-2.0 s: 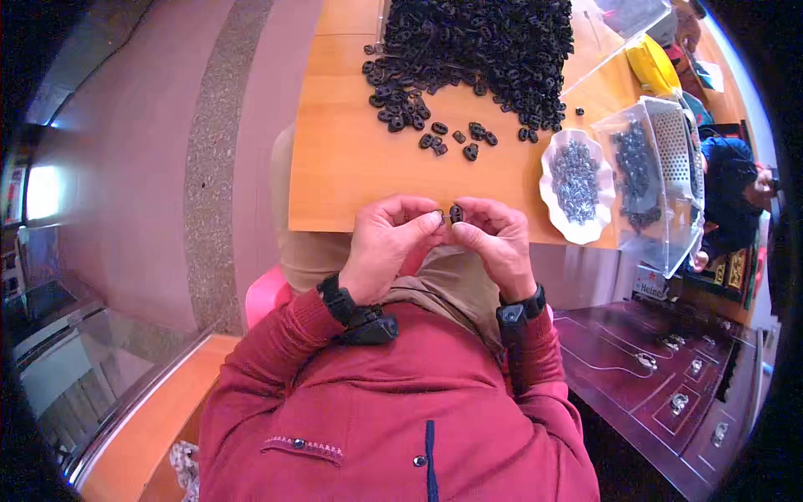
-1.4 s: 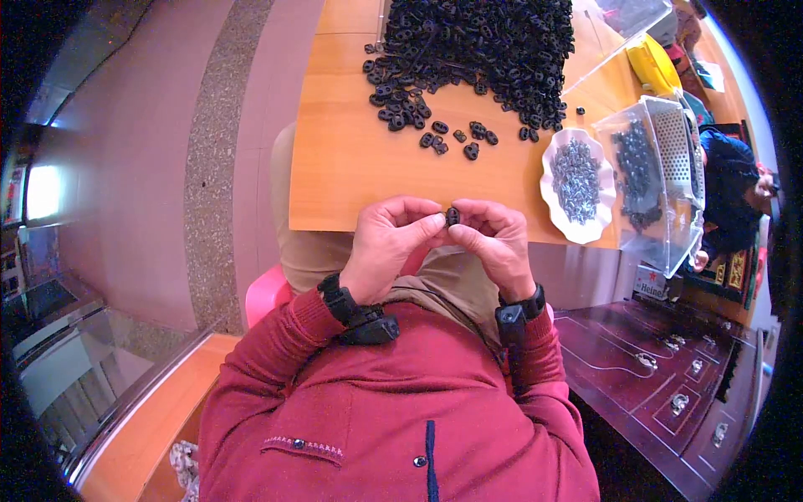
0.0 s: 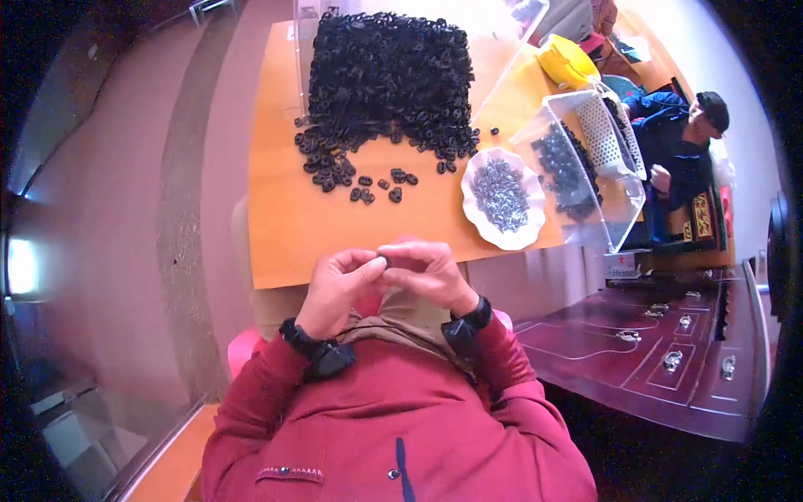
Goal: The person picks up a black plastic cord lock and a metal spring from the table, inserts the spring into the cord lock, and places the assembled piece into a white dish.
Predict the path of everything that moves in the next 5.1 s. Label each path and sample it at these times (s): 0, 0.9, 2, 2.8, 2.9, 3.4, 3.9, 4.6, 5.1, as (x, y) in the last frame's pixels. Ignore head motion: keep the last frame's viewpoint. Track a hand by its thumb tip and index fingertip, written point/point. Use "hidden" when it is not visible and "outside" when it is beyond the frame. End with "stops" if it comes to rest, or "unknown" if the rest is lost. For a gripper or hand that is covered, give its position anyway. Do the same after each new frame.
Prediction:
black oval cord lock housing: (383, 261) (381, 261) (560, 193) hidden hidden hidden hidden hidden hidden
small black cord lock plunger: (383, 183) (383, 183) (383, 183) (383, 183) (383, 183) (383, 190) (370, 230) (376, 251) hidden
left hand: (377, 263)/(382, 261) (371, 258)/(377, 257) (369, 253)/(372, 250) (374, 251)/(377, 248) (375, 251)/(379, 248) (380, 253)/(384, 252) (366, 240)/(371, 236) (369, 247)/(371, 242) (376, 255)/(373, 252)
right hand: (387, 275)/(379, 252) (382, 268)/(383, 254) (547, 198)/(559, 185) (447, 212)/(450, 200) (424, 211)/(426, 197) (392, 193)/(392, 188) (387, 226)/(387, 221) (495, 222)/(496, 215) (496, 217)/(499, 210)

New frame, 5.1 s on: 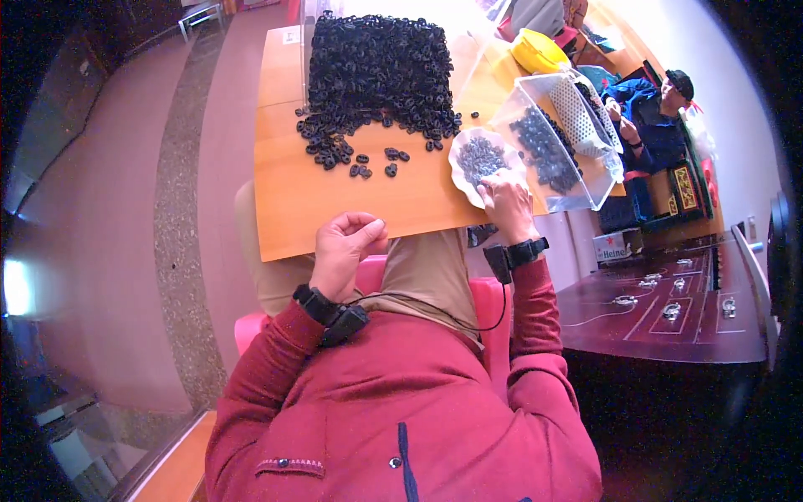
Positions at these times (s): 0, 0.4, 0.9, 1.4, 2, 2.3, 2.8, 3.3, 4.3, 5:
right hand: (484, 190)/(486, 184) (484, 188)/(487, 187) (484, 186)/(484, 187) (486, 182)/(486, 180) (490, 181)/(490, 178) (491, 182)/(490, 179) (457, 194)/(454, 192) (399, 226)/(395, 222) (397, 229)/(395, 228) (394, 233)/(393, 233)

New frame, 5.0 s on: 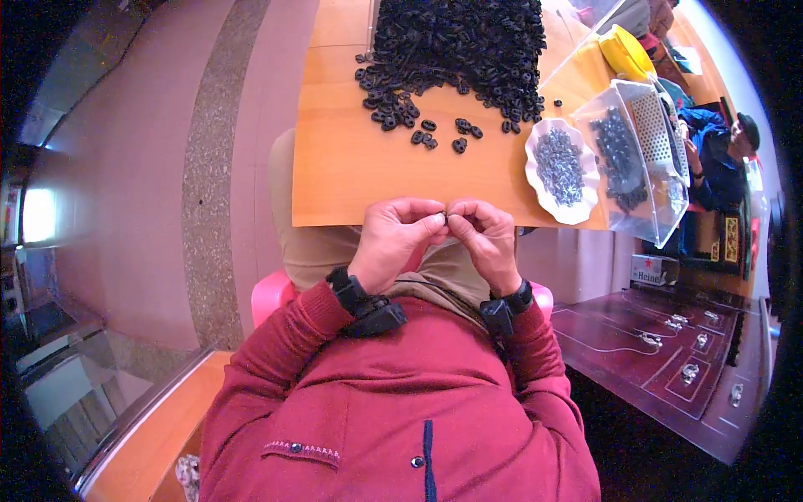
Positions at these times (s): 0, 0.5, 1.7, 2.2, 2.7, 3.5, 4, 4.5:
small black cord lock plunger: (444, 217) (444, 212) (430, 199) stops
black oval cord lock housing: (460, 146) (460, 146) (457, 146) (470, 143) (464, 168) (440, 194) stops
left hand: (437, 215)/(441, 207) (435, 211)/(437, 204) (423, 199)/(424, 192) stops
right hand: (451, 218)/(448, 217) (450, 216)/(447, 210) (465, 154)/(467, 146) (479, 149)/(477, 143) (476, 169)/(471, 158) (446, 203)/(450, 191) stops

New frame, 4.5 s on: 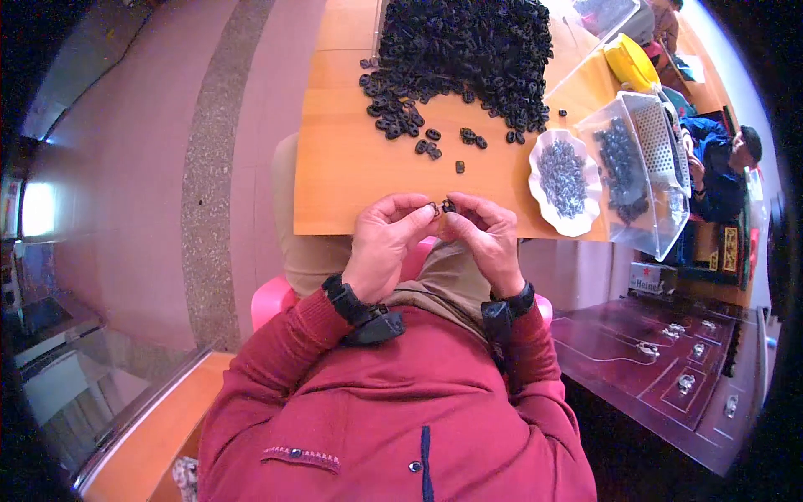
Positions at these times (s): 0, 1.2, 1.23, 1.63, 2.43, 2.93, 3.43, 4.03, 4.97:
left hand: (424, 209)/(426, 201) (423, 213)/(424, 206) (423, 213)/(424, 206) (423, 214)/(425, 207) (426, 217)/(427, 211) (427, 218)/(428, 213) (430, 218)/(430, 214) (434, 219)/(435, 215) (430, 212)/(432, 204)

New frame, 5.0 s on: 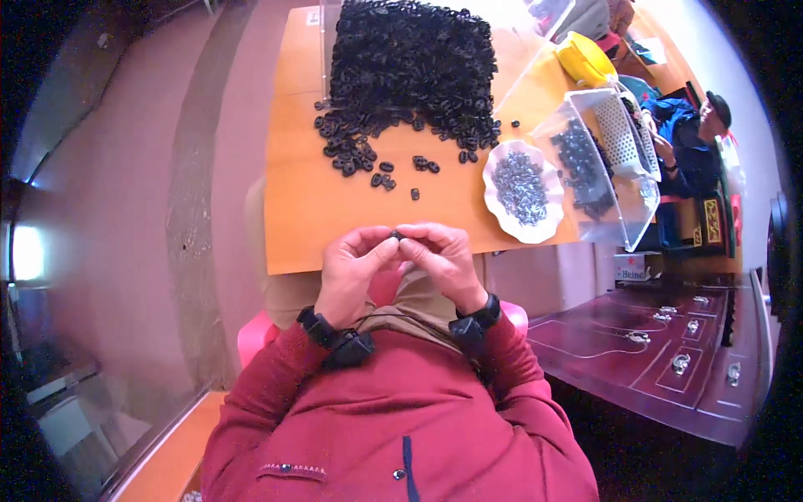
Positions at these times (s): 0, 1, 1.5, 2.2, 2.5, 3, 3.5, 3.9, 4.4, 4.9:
black oval cord lock housing: (397, 236) (405, 253) (414, 256) hidden hidden hidden hidden hidden hidden hidden
small black cord lock plunger: hidden hidden hidden hidden hidden hidden hidden hidden (445, 191) (442, 211)
left hand: (390, 241)/(392, 233) (395, 249)/(398, 245) (402, 251)/(405, 247) (423, 487)/(430, 481) unknown
right hand: (405, 246)/(397, 233) (403, 260)/(406, 244) (411, 263)/(414, 248) (588, 194)/(596, 183) (523, 193)/(529, 180) (467, 159)/(462, 147) (460, 158)/(449, 146) (455, 186)/(453, 183) (456, 198)/(455, 193) (449, 214)/(449, 208)

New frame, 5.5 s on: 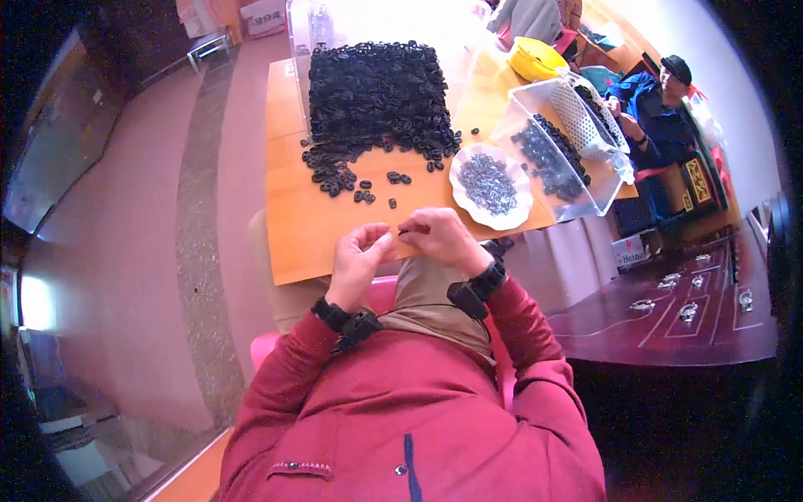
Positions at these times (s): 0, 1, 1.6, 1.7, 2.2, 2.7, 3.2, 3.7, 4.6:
small black cord lock plunger: (401, 231) (398, 246) (397, 248) (398, 248) (399, 249) (402, 251) (404, 253) hidden hidden
small metal spring: hidden hidden hidden hidden hidden hidden (474, 219) (419, 252) (416, 254)
right hand: (407, 236)/(408, 229) (480, 219)/(486, 206) (477, 221)/(485, 208) (476, 221)/(485, 206) (476, 223)/(483, 212) (479, 222)/(481, 217) (479, 219)/(481, 215) (427, 253)/(430, 250) (422, 257)/(425, 251)

